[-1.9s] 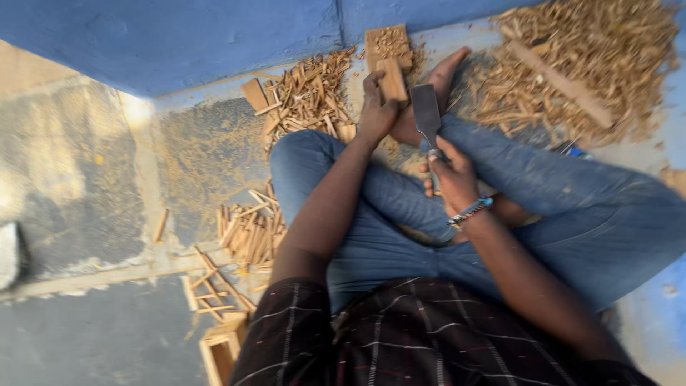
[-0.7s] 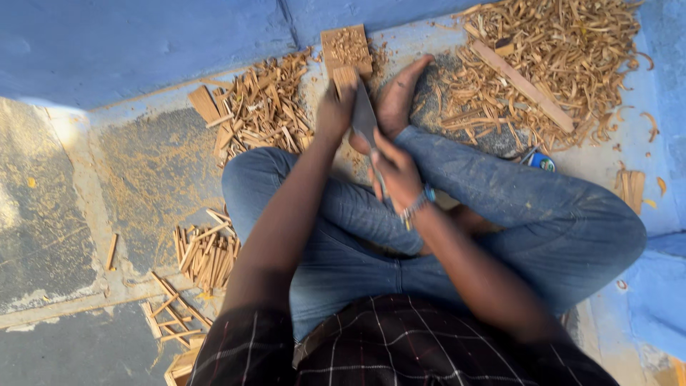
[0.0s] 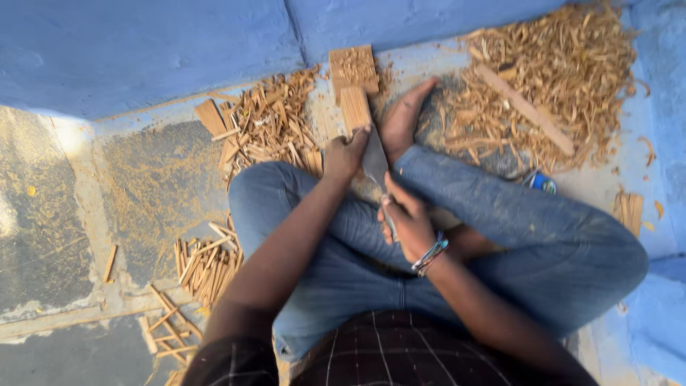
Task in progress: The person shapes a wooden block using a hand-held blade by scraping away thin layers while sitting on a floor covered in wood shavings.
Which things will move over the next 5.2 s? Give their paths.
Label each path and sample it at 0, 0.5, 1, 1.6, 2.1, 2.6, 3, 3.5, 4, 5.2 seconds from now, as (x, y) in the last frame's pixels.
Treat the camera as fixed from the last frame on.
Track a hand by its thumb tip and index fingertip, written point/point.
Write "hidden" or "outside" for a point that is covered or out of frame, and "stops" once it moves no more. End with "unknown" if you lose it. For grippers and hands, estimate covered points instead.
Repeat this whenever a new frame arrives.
small wooden block: (356, 109) (353, 104) (344, 84) (363, 119) (357, 120) (340, 87) (354, 127) (341, 85) (351, 93) (346, 68)
wide steel blade with grey handle: (378, 172) (376, 159) (367, 143) (375, 117) (373, 124) (370, 132) (372, 131) (369, 127) (372, 148) (380, 115)
left hand: (366, 132)/(356, 126) (359, 120)/(342, 128) (352, 97)/(344, 113) (359, 79)/(350, 101) (361, 79)/(317, 96) (361, 95)/(321, 94) (359, 85)/(318, 79) (353, 86)/(315, 79) (367, 102)/(328, 93) (367, 69)/(320, 40)
right hand: (381, 193)/(382, 167) (383, 188)/(381, 162) (374, 162)/(372, 138) (378, 142)/(378, 121) (383, 145)/(380, 125) (383, 160)/(380, 141) (382, 149)/(380, 129) (384, 158)/(380, 134) (379, 175)/(378, 149) (393, 140)/(388, 118)

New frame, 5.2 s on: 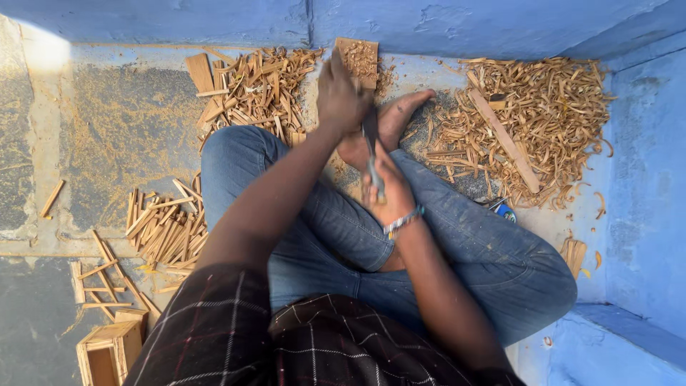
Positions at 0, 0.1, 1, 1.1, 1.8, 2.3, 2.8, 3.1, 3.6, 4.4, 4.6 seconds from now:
small wooden block: (348, 85) (349, 83) (359, 94) (360, 92) (361, 94) (356, 120) (345, 98) (333, 124) (335, 126) (343, 135) (342, 131)
wide steel blade with grey handle: (371, 137) (370, 142) (375, 137) (375, 131) (374, 129) (370, 119) (411, 107) (408, 112) (405, 113) (398, 113) (395, 114)
left hand: (366, 93)/(332, 52) (371, 92)/(325, 53) (372, 98)/(324, 73) (372, 93)/(326, 67) (372, 84)/(329, 62) (369, 77)/(331, 59) (367, 114)/(330, 78) (348, 137)/(310, 106) (354, 141)/(316, 111) (352, 157)/(325, 110) (354, 158)/(323, 105)
right hand: (378, 163)/(375, 142) (376, 165)/(377, 144) (380, 164)/(381, 146) (380, 166)/(381, 146) (376, 157)/(381, 135) (374, 143)/(378, 127) (392, 135)/(408, 116) (394, 133)/(407, 115) (393, 131)/(393, 125) (388, 140)/(401, 118) (388, 143)/(400, 120)

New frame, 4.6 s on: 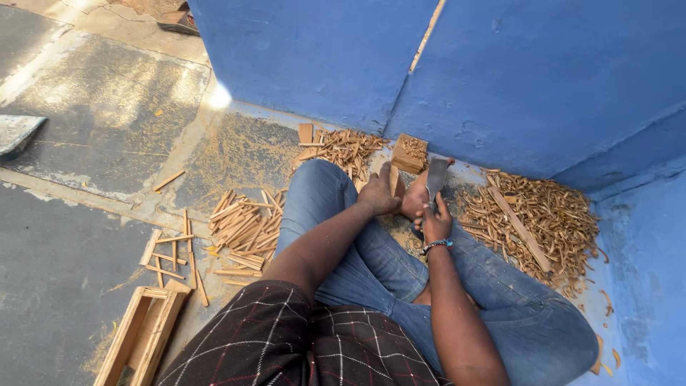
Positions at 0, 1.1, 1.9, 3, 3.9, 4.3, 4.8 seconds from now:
wide steel blade with grey handle: (435, 184) (430, 177) (437, 182) (423, 213) (415, 225) (422, 225) (416, 199)
left hand: (398, 203)/(385, 159) (405, 186)/(390, 169) (407, 197)/(389, 158) (401, 159)/(400, 158) (409, 168)/(411, 162) (410, 170)/(411, 169) (412, 171)/(409, 168)
right hand: (425, 205)/(438, 192) (423, 200)/(433, 187) (428, 200)/(435, 194) (419, 205)/(415, 213) (433, 203)/(424, 207) (418, 203)/(416, 201) (416, 198)/(417, 196)

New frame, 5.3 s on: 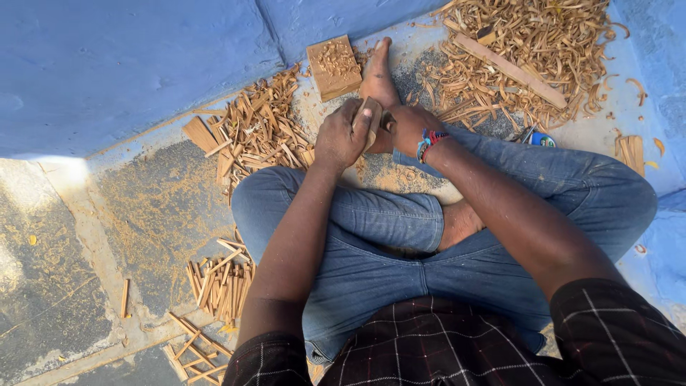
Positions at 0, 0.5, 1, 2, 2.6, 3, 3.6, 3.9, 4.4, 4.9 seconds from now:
small wooden block: (369, 121) (370, 125) (375, 127) (379, 124) (381, 125) (384, 126) (383, 124) (380, 124) (384, 123) (387, 115)
wide steel blade with grey handle: (389, 121) (401, 115) (401, 130) (388, 164) (388, 163) (403, 117) (401, 121) (400, 135) (395, 174) (396, 148)
left hand: (366, 110)/(362, 103) (358, 106)/(362, 101) (363, 111)/(364, 101) (371, 118)/(368, 105) (371, 124)/(370, 105) (374, 124)/(375, 106) (372, 120)/(374, 102) (371, 116)/(374, 101) (367, 110)/(373, 100) (370, 108)/(377, 100)
right hand: (386, 124)/(386, 123) (402, 121)/(399, 117) (406, 142)/(401, 138) (395, 162)/(396, 159) (405, 162)/(394, 157) (403, 125)/(400, 119) (404, 124)/(400, 120) (410, 145)/(401, 141) (414, 166)/(397, 163) (400, 157)/(400, 150)

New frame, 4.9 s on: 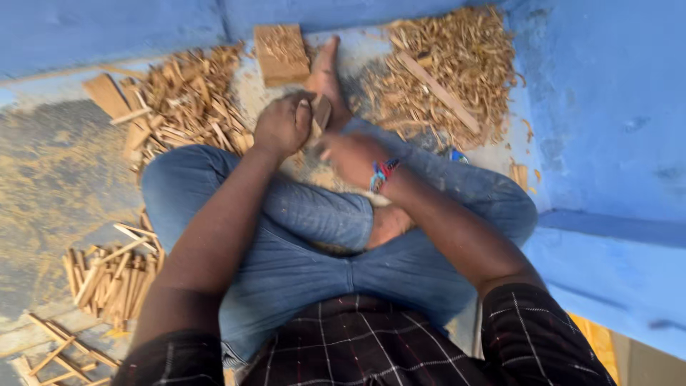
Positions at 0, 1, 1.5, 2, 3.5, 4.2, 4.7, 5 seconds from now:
small wooden block: (319, 117) (315, 119) (310, 124) (312, 119) (301, 118) (309, 116) stops
wide steel blade with grey handle: (326, 149) (342, 117) (303, 176) (327, 138) (312, 149) (336, 126) (309, 161) (335, 106)
left hand: (304, 107)/(311, 101) (299, 104)/(307, 100) (297, 101)/(305, 98) (293, 101)/(301, 99) (280, 97)/(291, 103) (288, 97)/(295, 97) stops
right hand: (330, 158)/(330, 151) (338, 120)/(333, 117) (316, 184)/(306, 172) (328, 146)/(323, 133) (322, 157)/(315, 148) (335, 138)/(330, 130) (324, 156)/(319, 152) (332, 111)/(333, 111)

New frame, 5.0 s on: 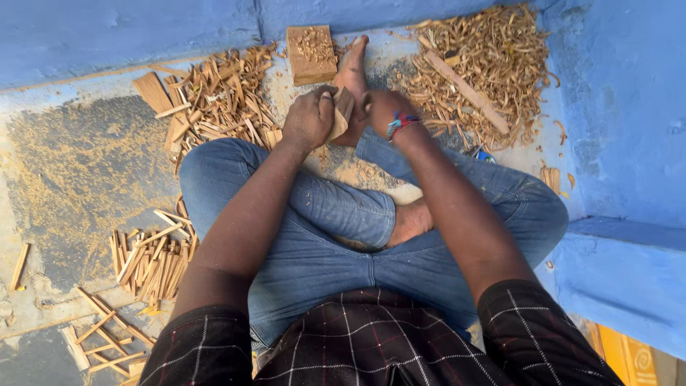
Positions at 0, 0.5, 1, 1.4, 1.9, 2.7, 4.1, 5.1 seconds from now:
small wooden block: (342, 113) (344, 115) (345, 116) (345, 115) (347, 116) (343, 117) (327, 113) (321, 91)
wide steel blade with grey handle: (367, 105) (373, 113) (368, 131) (359, 133) (361, 117) (358, 144) (358, 124) (368, 159)
left hand: (326, 96)/(333, 93) (330, 100)/(335, 92) (335, 105)/(337, 92) (336, 110)/(337, 96) (335, 103)/(335, 92) (328, 97)/(330, 92) (308, 94)/(314, 91) (304, 82)/(301, 51)
right hand: (363, 110)/(364, 110) (372, 120)/(370, 117) (373, 136)/(366, 132) (364, 143)/(358, 137) (355, 126)/(354, 121) (360, 147)/(358, 141) (348, 134)/(348, 131) (361, 133)/(354, 133)

